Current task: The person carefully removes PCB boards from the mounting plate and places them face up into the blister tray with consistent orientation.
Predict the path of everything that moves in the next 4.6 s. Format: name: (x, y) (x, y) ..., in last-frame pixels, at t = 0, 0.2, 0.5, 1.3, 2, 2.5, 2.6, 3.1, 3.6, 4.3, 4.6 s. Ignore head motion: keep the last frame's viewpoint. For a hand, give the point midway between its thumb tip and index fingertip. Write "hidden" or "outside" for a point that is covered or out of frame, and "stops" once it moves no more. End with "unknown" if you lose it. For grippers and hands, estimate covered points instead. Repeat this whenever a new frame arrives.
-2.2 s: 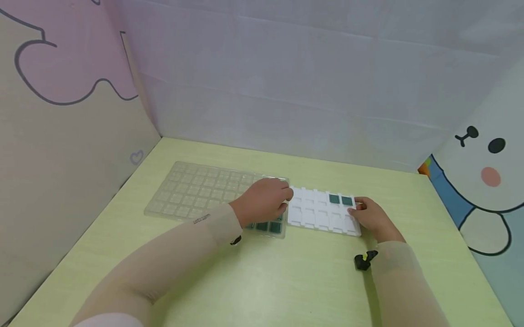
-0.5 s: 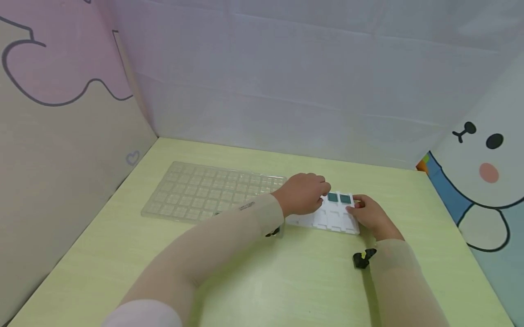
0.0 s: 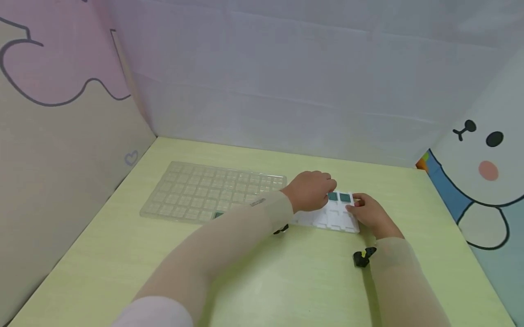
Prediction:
left hand: (326, 195) (328, 195) (332, 195) (340, 197) (334, 197) (333, 197) stops

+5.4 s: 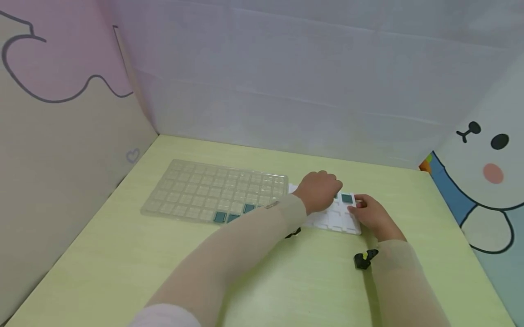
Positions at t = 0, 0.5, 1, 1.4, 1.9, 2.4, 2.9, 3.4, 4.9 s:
small square green PCB board: hidden (331, 194) (323, 193) (314, 193) (305, 194) (292, 188) (280, 189) (263, 190) (236, 202)
left hand: (332, 194) (326, 194) (319, 193) (310, 192) (302, 193) (290, 190) (278, 191) (262, 194) (236, 205)

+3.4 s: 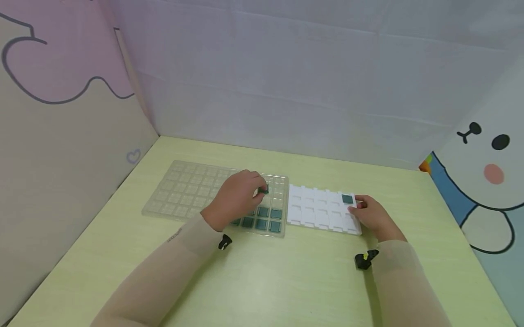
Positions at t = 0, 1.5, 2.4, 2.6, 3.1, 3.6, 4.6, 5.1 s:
small square green PCB board: (263, 191) (236, 203) (236, 208) stops
left hand: (262, 194) (236, 206) (235, 212) (235, 211) (236, 211) (237, 211) (246, 210) (261, 205)

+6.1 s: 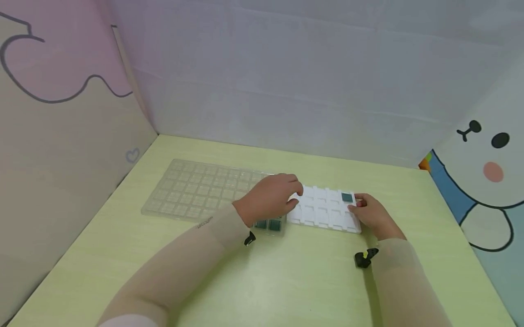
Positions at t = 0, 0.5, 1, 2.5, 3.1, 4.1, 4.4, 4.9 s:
left hand: (296, 200) (314, 199) (328, 200) (348, 197) (347, 194) (347, 198) stops

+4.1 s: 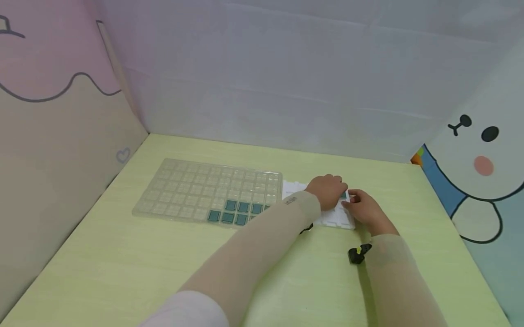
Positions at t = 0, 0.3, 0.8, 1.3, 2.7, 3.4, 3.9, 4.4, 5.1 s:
left hand: (341, 194) (342, 196) (342, 196) (342, 195) (342, 194) (341, 197) (336, 195) (333, 197) (329, 198)

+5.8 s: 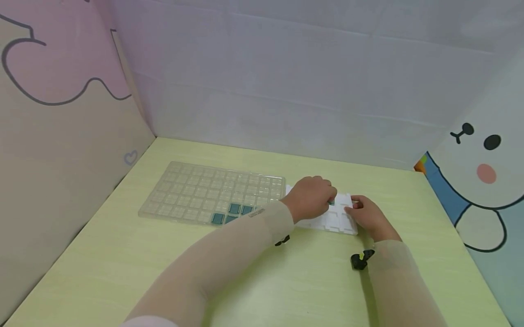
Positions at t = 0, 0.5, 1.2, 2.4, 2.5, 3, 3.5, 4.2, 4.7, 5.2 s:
small square green PCB board: (332, 201) (321, 201) (306, 200) (276, 202) (274, 202) (261, 202) (247, 205) (229, 202) (223, 206) (221, 207)
left hand: (327, 203) (317, 202) (301, 200) (272, 204) (269, 204) (256, 206) (243, 208) (227, 207) (220, 209) (218, 210)

